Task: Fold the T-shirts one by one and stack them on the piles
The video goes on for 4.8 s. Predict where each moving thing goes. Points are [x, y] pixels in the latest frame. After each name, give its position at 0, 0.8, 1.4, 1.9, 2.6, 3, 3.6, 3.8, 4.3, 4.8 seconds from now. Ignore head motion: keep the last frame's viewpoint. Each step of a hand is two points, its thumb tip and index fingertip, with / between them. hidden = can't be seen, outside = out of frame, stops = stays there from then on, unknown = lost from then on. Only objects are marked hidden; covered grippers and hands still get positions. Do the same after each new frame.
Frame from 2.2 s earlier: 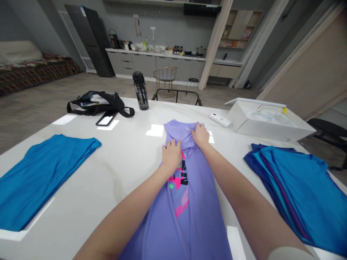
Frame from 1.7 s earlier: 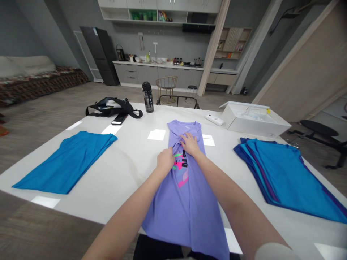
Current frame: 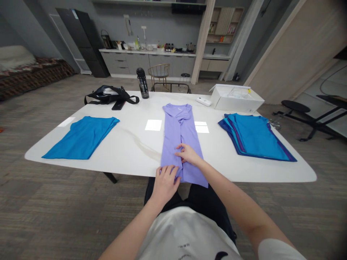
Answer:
lavender T-shirt: [181, 137] [183, 139] [185, 139] [184, 139] [184, 139] [184, 140] [185, 143] stops
left hand: [179, 177]/[181, 169] [170, 184]/[177, 181] [175, 178]/[182, 172] [176, 186]/[182, 172] [179, 179]/[186, 168] [180, 180]/[187, 171] [168, 183]/[161, 181] [169, 179]/[166, 180] [171, 186]/[169, 175] [167, 180]/[173, 176]
right hand: [175, 155]/[177, 150] [183, 177]/[186, 176] [188, 183]/[187, 180] [189, 192]/[183, 179] [192, 181]/[184, 173] [194, 182]/[186, 175] [209, 188]/[213, 190] [206, 185]/[212, 191] [210, 194]/[207, 184] [210, 182]/[205, 181]

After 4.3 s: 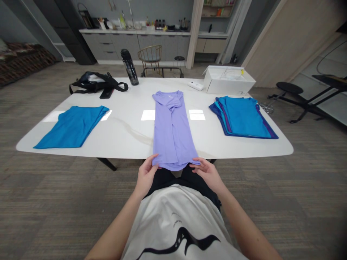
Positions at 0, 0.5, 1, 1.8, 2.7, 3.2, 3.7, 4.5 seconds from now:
left hand: [159, 164]/[157, 155] [155, 160]/[161, 156] [166, 167]/[171, 157] [166, 168]/[173, 157] [172, 160]/[176, 150] [165, 165]/[173, 157] [165, 169]/[169, 161] [171, 147]/[172, 138]
right hand: [194, 168]/[193, 161] [194, 159]/[190, 158] [185, 169]/[181, 158] [184, 168]/[178, 157] [181, 161]/[176, 151] [188, 165]/[180, 158] [186, 171]/[184, 165] [179, 152]/[177, 144]

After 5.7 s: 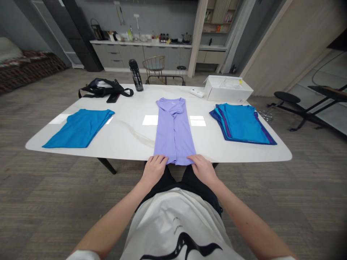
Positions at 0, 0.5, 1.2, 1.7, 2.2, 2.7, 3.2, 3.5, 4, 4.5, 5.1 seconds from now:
lavender T-shirt: [174, 130] [173, 123] [173, 122] [174, 121] [174, 122] [174, 116] [174, 112] [174, 112] stops
left hand: [164, 163]/[169, 158] [167, 135]/[169, 132] [157, 143]/[164, 133] [163, 131]/[163, 134] [165, 130]/[167, 131] [165, 108]/[168, 107] [167, 93]/[169, 93] [167, 92]/[168, 92] [166, 97]/[165, 96] [163, 95]/[165, 93] [172, 102]/[172, 98]
right hand: [195, 163]/[187, 157] [187, 139]/[187, 130] [182, 135]/[181, 135] [184, 131]/[184, 131] [183, 129]/[183, 131] [187, 110]/[184, 112] [182, 95]/[181, 96] [183, 93]/[181, 95] [182, 97]/[182, 98] [183, 96]/[183, 94] [175, 100]/[177, 98]

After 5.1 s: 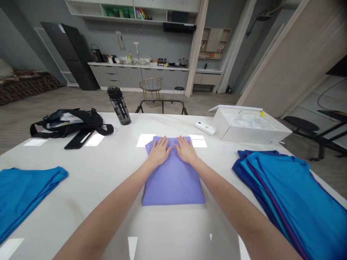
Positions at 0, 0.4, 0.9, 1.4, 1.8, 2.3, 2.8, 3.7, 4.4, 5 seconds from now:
lavender T-shirt: [173, 170] [173, 170] [173, 172] [173, 178] [174, 184] [173, 181] [173, 175] [173, 171] [180, 195] [177, 190]
left hand: [171, 149]/[170, 140] [171, 158]/[171, 149] [163, 191]/[169, 188] [159, 217]/[160, 218] [158, 236]/[160, 238] [155, 201]/[156, 204] [156, 187]/[157, 189] [173, 198]/[172, 179] [166, 188]/[166, 176] [165, 155]/[158, 154]
right hand: [175, 146]/[177, 139] [172, 155]/[174, 146] [185, 188]/[177, 183] unknown

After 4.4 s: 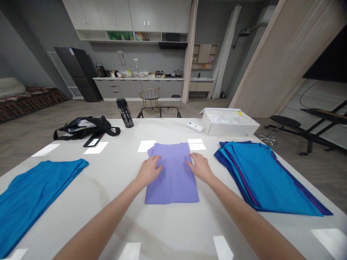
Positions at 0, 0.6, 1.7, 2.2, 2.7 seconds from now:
lavender T-shirt: [172, 172] [172, 173] outside [273, 180] [259, 175]
left hand: [162, 166]/[162, 159] [162, 148]/[156, 148] [341, 156]/[313, 154] [245, 146]/[243, 146] [235, 143]/[232, 139]
right hand: [187, 162]/[188, 156] [181, 149]/[184, 149] outside [279, 146]/[277, 148] [261, 145]/[265, 142]

